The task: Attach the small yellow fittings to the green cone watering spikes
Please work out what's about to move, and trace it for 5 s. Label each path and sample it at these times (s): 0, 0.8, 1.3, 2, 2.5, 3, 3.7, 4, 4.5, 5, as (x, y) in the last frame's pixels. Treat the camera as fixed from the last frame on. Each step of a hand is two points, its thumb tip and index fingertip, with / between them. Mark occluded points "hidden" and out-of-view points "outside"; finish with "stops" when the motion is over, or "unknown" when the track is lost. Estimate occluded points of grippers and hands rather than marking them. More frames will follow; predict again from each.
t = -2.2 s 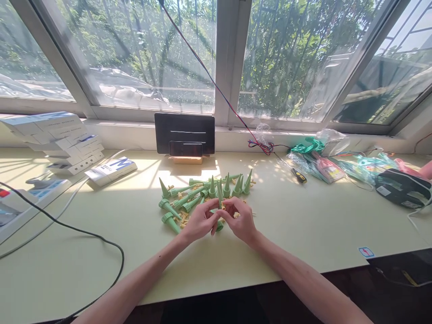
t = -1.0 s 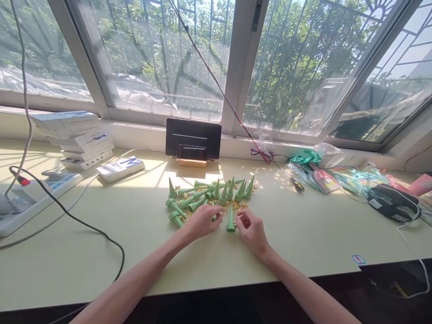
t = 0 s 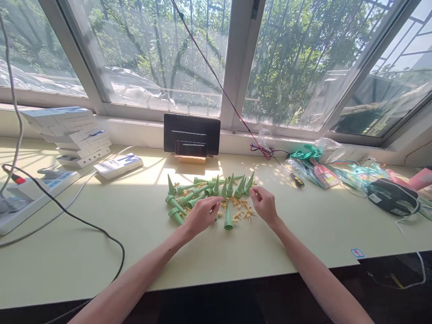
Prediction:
left hand: (219, 203)/(225, 202) (221, 206)/(229, 204) (223, 206)/(229, 205) (225, 209)/(231, 207) (229, 215)/(233, 213) (236, 225)/(236, 218) stops
right hand: (252, 191)/(251, 197) (251, 198)/(250, 202) (242, 204)/(240, 202) (240, 206)/(237, 208) (243, 201)/(241, 203) (248, 198)/(247, 198) (245, 199)/(244, 200) stops

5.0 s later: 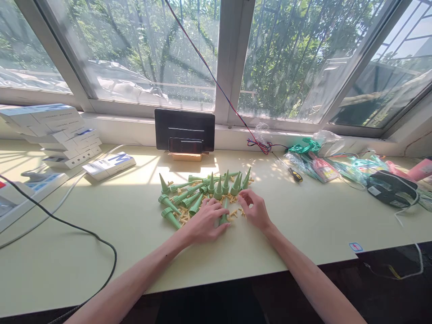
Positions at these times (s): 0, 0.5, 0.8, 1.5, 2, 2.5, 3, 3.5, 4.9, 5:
green cone watering spike: (224, 212) (225, 212) (225, 213) (222, 217) (207, 211) (208, 214) (210, 209) (206, 205) stops
small yellow fitting: (238, 196) (238, 196) (239, 196) (238, 196) (233, 195) (229, 192) (230, 187) (223, 193) (219, 199) (219, 199)
left hand: (229, 225)/(231, 217) (229, 226)/(231, 216) (227, 226)/(231, 217) (226, 221)/(229, 216) (214, 201)/(221, 199) (220, 209)/(223, 208) (217, 209)/(221, 205) (215, 202)/(215, 198) (215, 201)/(215, 191) (215, 201)/(216, 190)
right hand: (239, 198)/(239, 198) (240, 197)/(240, 199) (240, 198)/(239, 199) (239, 198)/(239, 199) (234, 197)/(235, 191) (232, 195)/(232, 189) (230, 194)/(227, 188) (229, 197)/(222, 194) (224, 201)/(220, 201) (224, 201)/(220, 201)

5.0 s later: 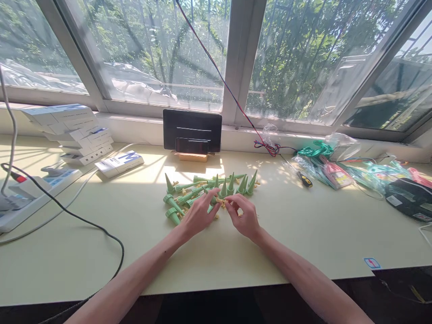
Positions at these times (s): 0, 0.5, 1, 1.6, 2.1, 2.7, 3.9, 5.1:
green cone watering spike: (211, 207) (215, 198) (217, 192) (219, 194) (219, 194) (221, 195) (219, 194) (223, 196)
right hand: (228, 204)/(224, 203) (229, 201)/(226, 201) (229, 200)/(226, 200) (231, 199)/(228, 198) (230, 198)/(228, 199) (232, 197)/(232, 206) (228, 199)/(228, 200) (233, 196)/(235, 212)

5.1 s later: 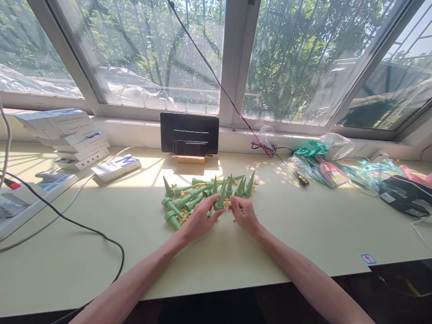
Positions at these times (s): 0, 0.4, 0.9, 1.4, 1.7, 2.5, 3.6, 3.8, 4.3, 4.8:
right hand: (232, 198)/(234, 213) (228, 201)/(226, 201) (229, 199)/(229, 209) (227, 202)/(225, 202) (227, 201)/(226, 205) (229, 201)/(229, 213) (228, 201)/(232, 213) (228, 201)/(232, 213) (226, 203)/(226, 204) (227, 201)/(227, 207)

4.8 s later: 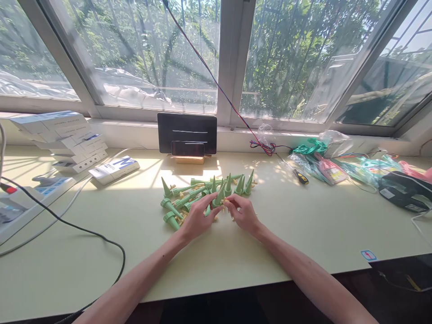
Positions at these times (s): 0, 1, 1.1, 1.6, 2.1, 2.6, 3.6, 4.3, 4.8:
green cone watering spike: (219, 197) (220, 197) (219, 198) (216, 197) (215, 198) (216, 199) (218, 204) (220, 206) (220, 212)
left hand: (220, 206)/(221, 195) (222, 209)/(220, 202) (222, 207)/(222, 204) (220, 203)/(218, 207) (221, 205)/(217, 210) (222, 208)/(221, 208) (221, 210)/(220, 209) (225, 212)/(224, 213) (222, 214)/(228, 211)
right hand: (226, 201)/(226, 206) (228, 200)/(230, 213) (228, 200)/(229, 213) (224, 203)/(225, 212) (223, 205)/(227, 215) (223, 207)/(233, 215) (225, 206)/(232, 217) stops

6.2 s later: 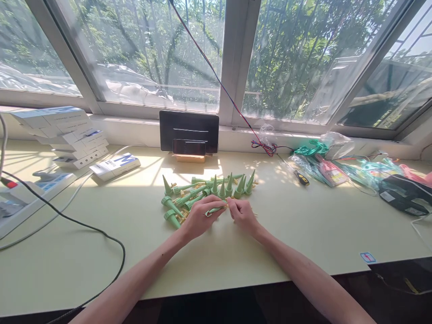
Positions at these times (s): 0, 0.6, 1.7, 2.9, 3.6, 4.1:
green cone watering spike: (213, 211) (212, 212) (216, 212) (220, 221) (217, 217) (221, 222)
left hand: (223, 210)/(229, 207) (223, 210)/(227, 209) (225, 212)/(227, 211) (215, 215)/(222, 222) (221, 215)/(227, 218) (218, 213)/(223, 218)

